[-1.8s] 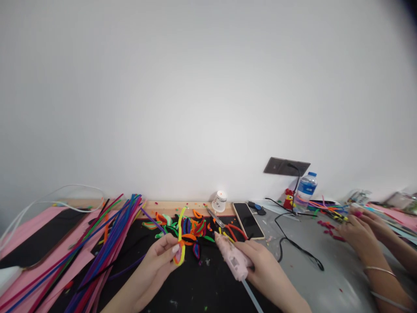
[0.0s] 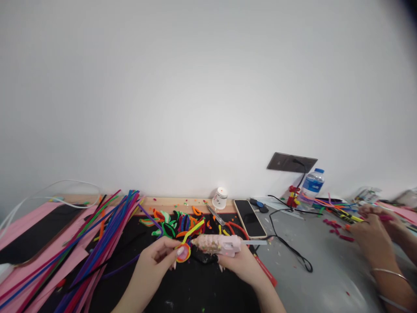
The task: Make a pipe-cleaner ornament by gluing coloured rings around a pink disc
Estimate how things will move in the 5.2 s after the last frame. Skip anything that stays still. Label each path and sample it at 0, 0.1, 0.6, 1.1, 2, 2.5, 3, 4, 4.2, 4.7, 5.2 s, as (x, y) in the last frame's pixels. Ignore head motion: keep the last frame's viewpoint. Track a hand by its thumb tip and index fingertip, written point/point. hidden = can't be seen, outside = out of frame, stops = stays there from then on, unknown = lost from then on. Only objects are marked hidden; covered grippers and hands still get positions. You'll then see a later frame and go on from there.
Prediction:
left hand: (183, 249)/(183, 250) (185, 250)/(184, 252) (187, 251)/(185, 253) (186, 250)/(184, 252) (182, 246)/(180, 247) (182, 244)/(179, 245) stops

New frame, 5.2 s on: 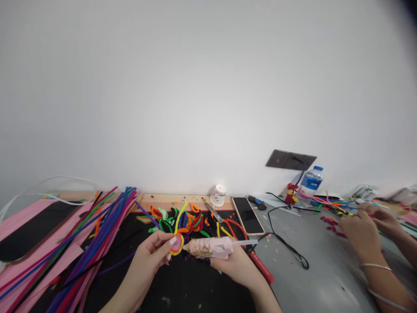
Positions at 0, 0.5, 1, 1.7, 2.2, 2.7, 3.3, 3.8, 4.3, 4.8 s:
pink hot glue gun: (212, 248) (212, 248) (209, 252) (210, 250) (211, 248) (213, 245) (237, 242) (283, 249) (287, 253) (288, 259)
pink disc ornament with orange and yellow pipe-cleaner rings: (176, 244) (176, 243) (176, 241) (176, 241) (175, 241) (176, 243) (176, 245) (176, 246) (178, 249) (184, 265)
left hand: (178, 239)/(175, 240) (178, 238)/(175, 240) (178, 238)/(174, 239) (177, 238)/(174, 239) (177, 237)/(174, 239) (178, 239)/(174, 241) (178, 241)/(174, 243) (178, 242)/(173, 244) (179, 244)/(174, 248) (188, 256)/(182, 261)
right hand: (212, 264)/(201, 256) (212, 261)/(205, 258) (211, 265)/(206, 265) (211, 265)/(210, 266) (210, 261)/(205, 258) (210, 256)/(203, 253) (236, 248)/(232, 249) (290, 260)/(288, 250) (290, 259)/(292, 248) (199, 235)/(196, 230)

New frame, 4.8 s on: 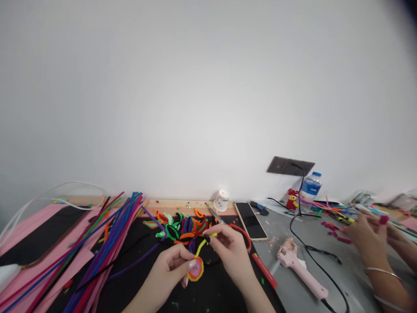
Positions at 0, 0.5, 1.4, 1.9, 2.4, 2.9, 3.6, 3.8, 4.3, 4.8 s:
pink disc ornament with orange and yellow pipe-cleaner rings: (195, 268) (190, 253) (183, 246) (182, 245) (183, 245) (185, 244) (187, 245) stops
left hand: (198, 259)/(192, 265) (191, 247)/(186, 250) (185, 242)/(182, 244) (184, 241)/(181, 241) (185, 241)/(181, 240) (185, 242)/(179, 235) (187, 244)/(183, 233) (188, 246)/(186, 236) (189, 246)/(188, 237) (189, 248)/(188, 239)
right hand: (209, 239)/(205, 235) (214, 238)/(215, 246) (208, 247)/(208, 261) (203, 249)/(205, 263) (194, 249)/(196, 264) (194, 248)/(196, 264) (198, 247)/(195, 264) (196, 248)/(194, 262) (198, 247)/(194, 261) (199, 245)/(200, 256)

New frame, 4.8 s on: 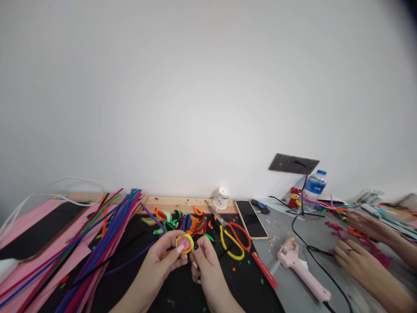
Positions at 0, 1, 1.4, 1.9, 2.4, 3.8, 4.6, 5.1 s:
left hand: (185, 245)/(185, 236) (186, 245)/(186, 235) (188, 246)/(186, 236) (187, 248)/(187, 237) (188, 252)/(185, 240) (183, 249)/(192, 242) (185, 253)/(194, 241) (184, 260)/(194, 240)
right hand: (195, 243)/(196, 253) (186, 250)/(192, 256) (185, 253)/(192, 258) (185, 253)/(196, 254) (188, 251)/(194, 250) (191, 247)/(197, 254) stops

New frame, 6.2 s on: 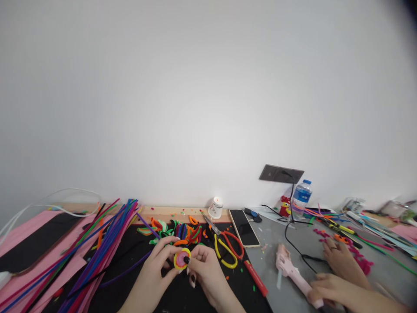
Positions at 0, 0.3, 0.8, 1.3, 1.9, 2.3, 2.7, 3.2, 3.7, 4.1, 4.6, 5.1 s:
pink disc ornament with orange and yellow pipe-cleaner rings: (182, 258) (182, 258) (182, 259) (185, 254) (185, 255) (185, 253) (186, 252) (187, 251) (187, 252) (187, 250) (183, 257) (183, 257)
left hand: (179, 262)/(185, 256) (179, 263)/(184, 259) (179, 264)/(187, 252) (179, 263)/(183, 243) (179, 262)/(184, 249) (178, 261)/(184, 241) (178, 259)/(176, 235) (172, 248)/(175, 239) (175, 250)/(175, 259) (170, 243)/(166, 258) (165, 238)/(164, 251) (165, 237)/(164, 245)
right hand: (184, 258)/(190, 262) (183, 257)/(191, 261) (185, 258)/(190, 263) (188, 253)/(193, 259) (188, 253)/(193, 261) (188, 253)/(193, 260) (190, 251)/(194, 259) (190, 251)/(195, 258) (190, 251)/(195, 258) (190, 251)/(196, 257) (186, 257)/(193, 262) (186, 256)/(193, 262)

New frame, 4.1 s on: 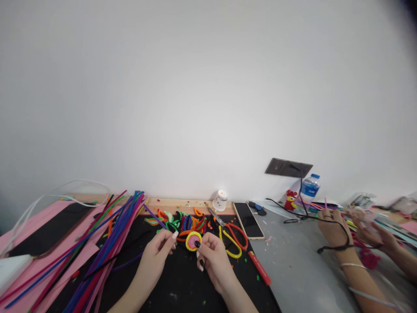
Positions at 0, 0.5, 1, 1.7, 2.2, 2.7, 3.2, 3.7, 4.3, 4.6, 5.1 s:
pink disc ornament with orange and yellow pipe-cleaner rings: (194, 241) (190, 247) (189, 247) (189, 248) (189, 248) (190, 247) (190, 246) stops
left hand: (177, 234)/(173, 247) (172, 228)/(171, 241) (171, 227)/(171, 235) (170, 228)/(166, 242) (167, 226)/(166, 243) (167, 228)/(169, 226) (169, 230)/(167, 226) (173, 231)/(171, 230) (178, 234)/(180, 240) (177, 234)/(178, 250) (182, 242)/(185, 231)
right hand: (196, 242)/(202, 248) (192, 247)/(199, 252) (193, 246)/(199, 252) (193, 248)/(199, 253) (192, 251)/(200, 255) (191, 250)/(199, 253) (193, 248)/(200, 252) (193, 246)/(200, 252) stops

